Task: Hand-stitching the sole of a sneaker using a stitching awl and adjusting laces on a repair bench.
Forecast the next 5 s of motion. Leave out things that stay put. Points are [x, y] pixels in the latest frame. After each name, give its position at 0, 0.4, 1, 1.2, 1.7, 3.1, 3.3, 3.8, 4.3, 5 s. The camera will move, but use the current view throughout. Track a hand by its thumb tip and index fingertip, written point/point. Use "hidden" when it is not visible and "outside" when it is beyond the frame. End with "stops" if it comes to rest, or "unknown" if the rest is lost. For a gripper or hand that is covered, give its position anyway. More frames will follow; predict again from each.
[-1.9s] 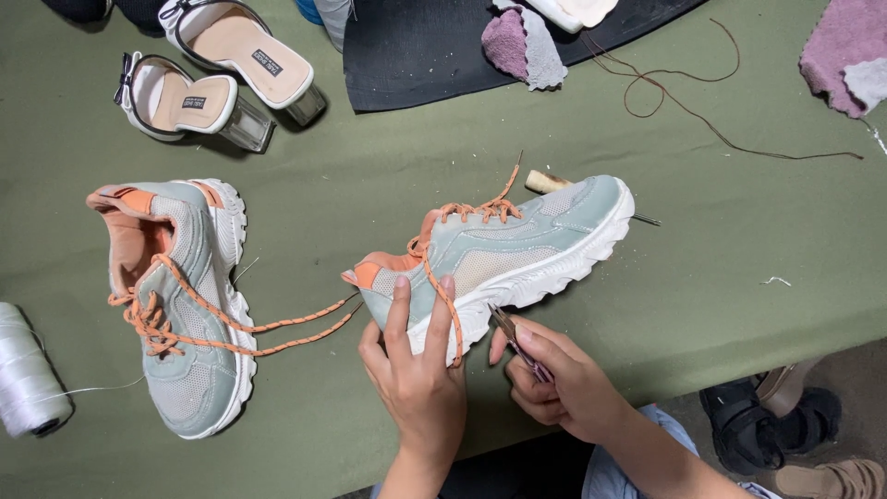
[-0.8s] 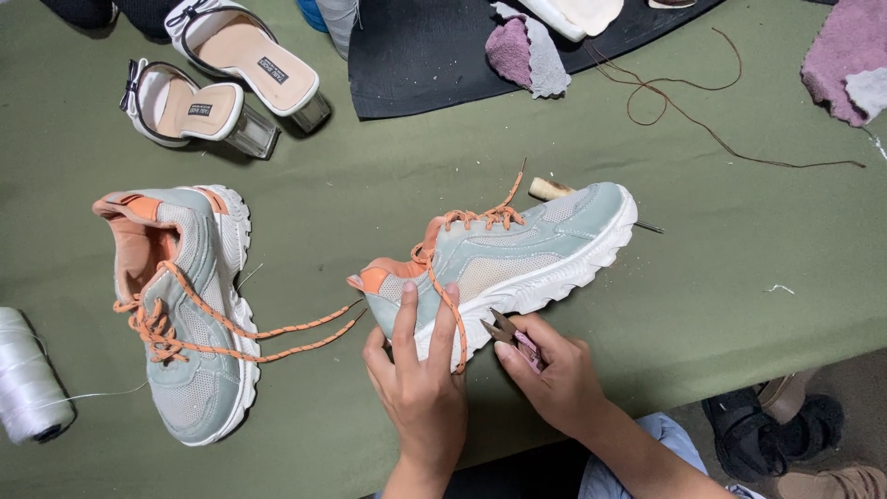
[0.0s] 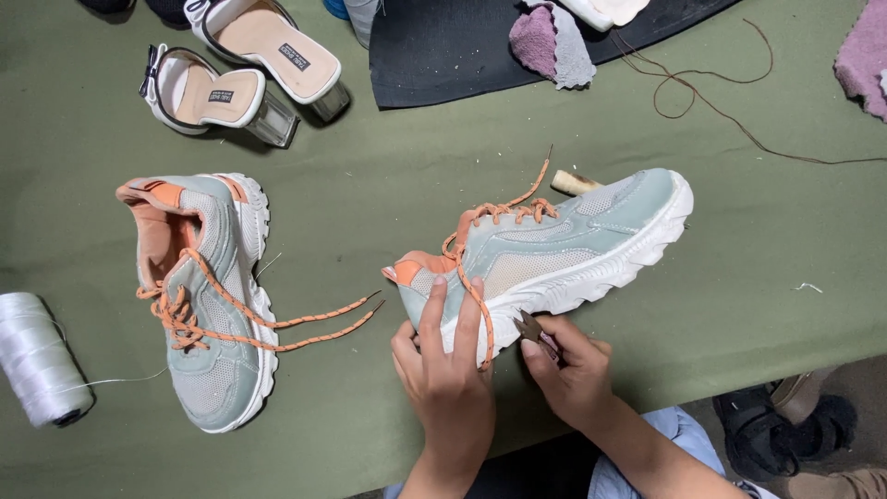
pink thread snips: [539, 337] [571, 316] [563, 336] [564, 336] [554, 329] [556, 327] [557, 325] [560, 327] [560, 329] [593, 334]
right hand: [530, 344]/[528, 333] [576, 327]/[557, 333] [564, 318]/[541, 353] [561, 319]/[540, 353] [545, 333]/[544, 343] [544, 334]/[546, 344] [545, 330]/[535, 332] [549, 333]/[548, 347] [544, 336]/[544, 341] [559, 332]/[569, 322]

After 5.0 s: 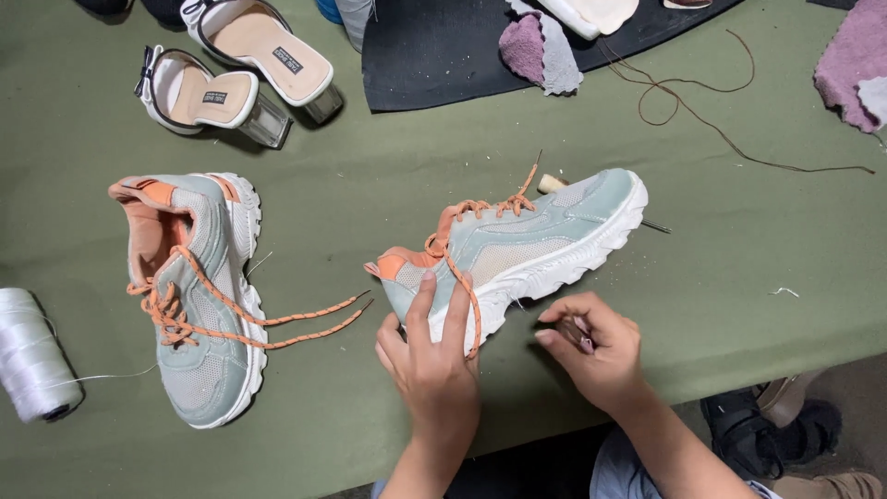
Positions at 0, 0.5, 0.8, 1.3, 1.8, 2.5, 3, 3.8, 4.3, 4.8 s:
mint and orange sneaker: [513, 251] [518, 258] [517, 260] [540, 280] [519, 280] [507, 254] [452, 279] [433, 281] [458, 252] [470, 262]
pink thread snips: [571, 333] [577, 330] [641, 347] [669, 322] [656, 306] [632, 272] [655, 217] [678, 250] stops
orange shoelace: [471, 211] [471, 211] [471, 211] [471, 211] [499, 248] [413, 260] [413, 260] [413, 260] [413, 260] [442, 266]
left hand: [447, 332]/[461, 280] [430, 337]/[469, 289] [441, 333]/[469, 293] [508, 341]/[510, 347] [297, 246]/[292, 221] [460, 329]/[474, 306] [465, 352]/[456, 331] [453, 327]/[447, 298] [488, 340]/[479, 329] [442, 291]/[424, 290]
right hand: [540, 331]/[550, 322] [561, 312]/[552, 313] [602, 327]/[603, 333] [646, 301]/[612, 270] [631, 276]/[602, 247] [604, 253]/[583, 219] [624, 233]/[638, 192] [447, 386]/[475, 285] [528, 331]/[520, 269] [537, 325]/[530, 277]

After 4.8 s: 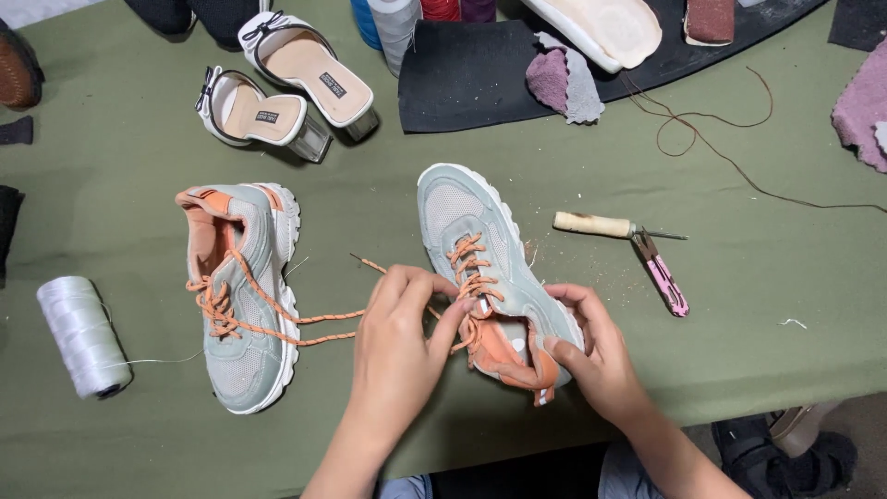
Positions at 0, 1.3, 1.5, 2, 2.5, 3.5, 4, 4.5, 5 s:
mint and orange sneaker: [492, 277] [512, 289] [512, 289] [512, 289] [512, 289] [499, 314] [492, 301] [490, 304] [474, 308]
orange shoelace: [471, 284] [493, 281] [503, 281] [525, 277] [523, 276] [513, 309] [499, 324] [482, 317] [462, 317]
left hand: [467, 303]/[450, 301] [433, 280]/[438, 262] [417, 289]/[420, 261] [371, 301]/[387, 271] [571, 385]/[520, 354] [477, 320]/[469, 290] [500, 313]/[483, 308] [396, 264]/[415, 290] [380, 260]/[407, 224]
right hand: [551, 339]/[547, 294] [573, 261]/[564, 225] [585, 256]/[576, 230] [674, 243]/[651, 267] [703, 278]/[635, 202] [620, 264]/[576, 235] [581, 386]/[517, 373] [518, 307]/[517, 296] [478, 305]/[483, 301]

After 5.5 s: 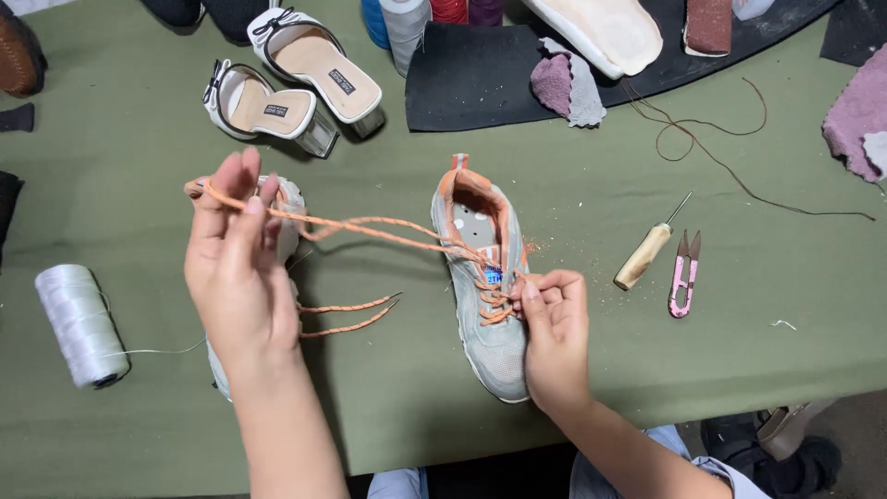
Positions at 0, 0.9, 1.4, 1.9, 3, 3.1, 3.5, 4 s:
orange shoelace: [464, 256] [501, 300] [510, 301] [503, 308] [493, 318] [498, 319] [479, 306] [504, 306]
left hand: [256, 203]/[236, 167] [487, 288]/[481, 291] [487, 293]/[481, 296] [480, 295]/[485, 301] [465, 483]/[461, 433] outside/[480, 428] [315, 488]/outside [480, 333]/[468, 309]
right hand: [531, 289]/[537, 290] [545, 284]/[506, 268] [666, 330]/[664, 319] [484, 373]/[478, 353] [479, 352]/[476, 326] [482, 352]/[475, 326] [480, 350]/[477, 326] outside

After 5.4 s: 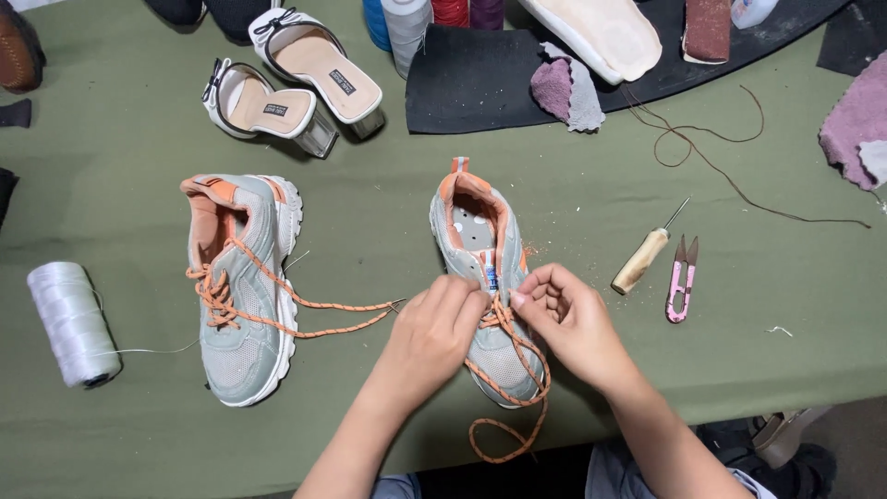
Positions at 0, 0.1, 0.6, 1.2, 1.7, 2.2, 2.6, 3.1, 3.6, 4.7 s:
mint and orange sneaker: [486, 286] [488, 284] [487, 288] [490, 291] [488, 299] [488, 305] [488, 305] [488, 305] [489, 291] [490, 295]
orange shoelace: [500, 316] [504, 315] [495, 315] [497, 312] [499, 316] [496, 324] [493, 329] [500, 326] [496, 333] [485, 336]
left hand: [481, 301]/[480, 306] [494, 312]/[493, 311] [456, 303]/[461, 317] [459, 296]/[453, 310] [457, 306]/[439, 313] [381, 307]/[420, 298] [351, 337]/[313, 312] [272, 397]/[228, 322] [577, 402]/[571, 389] [493, 354]/[491, 365]
right hand: [516, 300]/[518, 293] [509, 298]/[513, 292] [532, 308]/[525, 306] [646, 285]/[631, 257] [783, 269]/[761, 219] [877, 289]/outside [873, 290]/outside outside/[847, 287] outside/[728, 460] [510, 385]/[511, 383]

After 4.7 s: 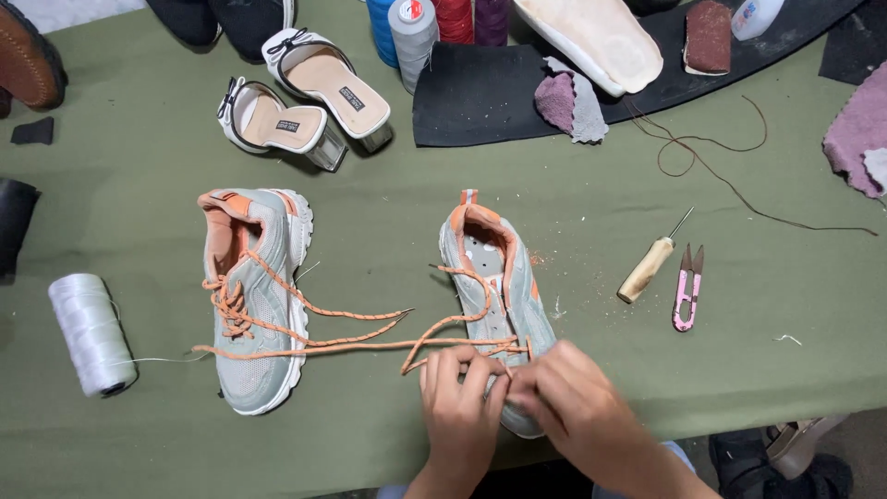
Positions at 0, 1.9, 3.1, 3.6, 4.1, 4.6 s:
orange shoelace: [492, 345] [504, 365] [553, 326] [554, 324] [544, 349] [547, 353]
left hand: [500, 363]/[498, 374] [510, 373]/[488, 367] [504, 341]/[521, 348] [511, 347]/[515, 368] [520, 362]/[522, 368] [512, 354]/[509, 360]
right hand: [517, 394]/[518, 392] outside [808, 304]/[761, 318] [636, 393]/[656, 258] [537, 373]/[575, 276] [528, 370]/[580, 286]

